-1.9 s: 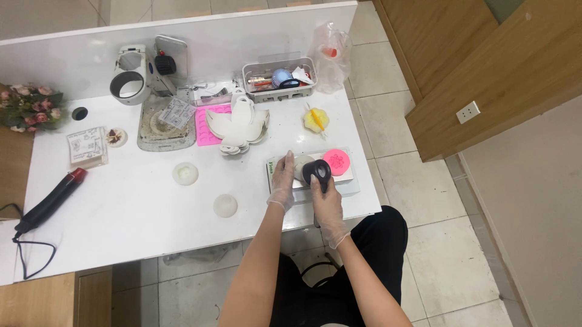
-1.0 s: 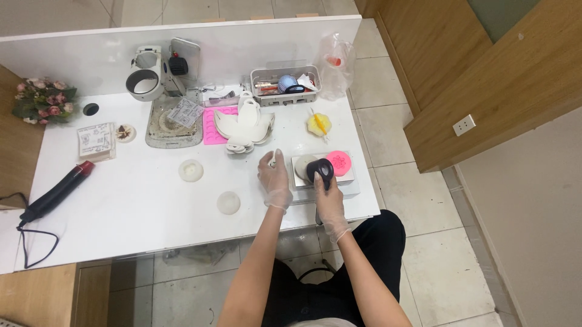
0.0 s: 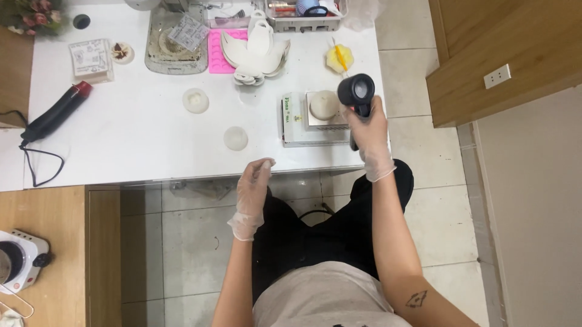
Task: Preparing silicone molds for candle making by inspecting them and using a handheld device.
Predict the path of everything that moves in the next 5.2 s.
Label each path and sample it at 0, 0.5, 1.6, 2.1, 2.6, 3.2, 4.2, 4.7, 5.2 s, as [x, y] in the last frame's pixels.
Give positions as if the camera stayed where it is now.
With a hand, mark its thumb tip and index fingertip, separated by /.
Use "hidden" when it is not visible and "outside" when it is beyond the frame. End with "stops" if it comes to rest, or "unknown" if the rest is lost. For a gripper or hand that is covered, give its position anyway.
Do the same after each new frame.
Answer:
black handheld fan: [357, 100] [351, 75] [268, 119] [235, 123] [235, 126] [244, 144] stops
left hand: [269, 165]/[273, 161] [263, 174]/[267, 172] [260, 163]/[262, 160] [231, 178]/[233, 176] [229, 176]/[231, 173] [229, 123]/[219, 108] [269, 216]/[262, 189] unknown
right hand: [346, 106]/[356, 103] [355, 92]/[362, 70] [261, 121]/[269, 125] [231, 135]/[246, 126] [235, 139]/[245, 118] outside [355, 8]/outside [471, 77]/outside [251, 112]/[248, 85]

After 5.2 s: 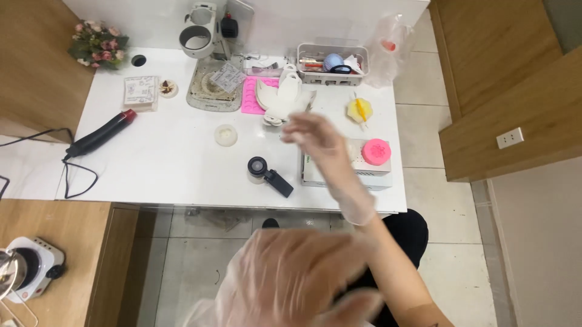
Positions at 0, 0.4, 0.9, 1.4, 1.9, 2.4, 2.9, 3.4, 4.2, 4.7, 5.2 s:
black handheld fan: [269, 175] [270, 175] [315, 173] [387, 160] [400, 168] [403, 168] [399, 168] [385, 162] [377, 160] stops
round white silicone mold: [350, 145] [350, 145] [350, 145] [350, 145] [358, 155] stops
right hand: [299, 146]/[297, 123] [275, 195]/[284, 170] [307, 185]/[313, 182] [376, 166]/[381, 172] [388, 174]/[392, 182] [390, 175]/[395, 184] [387, 175]/[391, 183] [381, 163]/[374, 175] [381, 160]/[367, 173] stops

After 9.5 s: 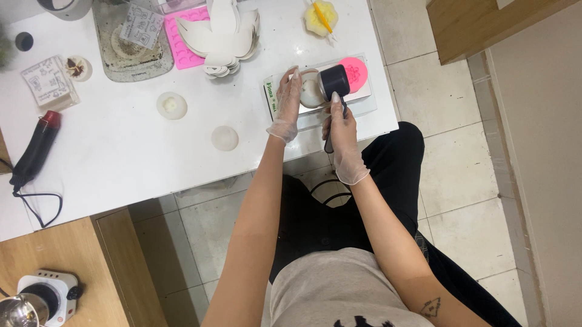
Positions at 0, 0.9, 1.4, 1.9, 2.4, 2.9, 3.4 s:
black handheld fan: [335, 93] [365, 87] [362, 89] [336, 98] [329, 96] stops
left hand: [297, 72]/[298, 69] [318, 115]/[317, 62] [328, 92]/[293, 70] [305, 75]/[285, 66] [297, 71]/[297, 63] stops
right hand: [335, 95]/[326, 113] [367, 88]/[351, 105] [366, 91]/[350, 108] [341, 98]/[331, 115] [332, 98]/[324, 115] stops

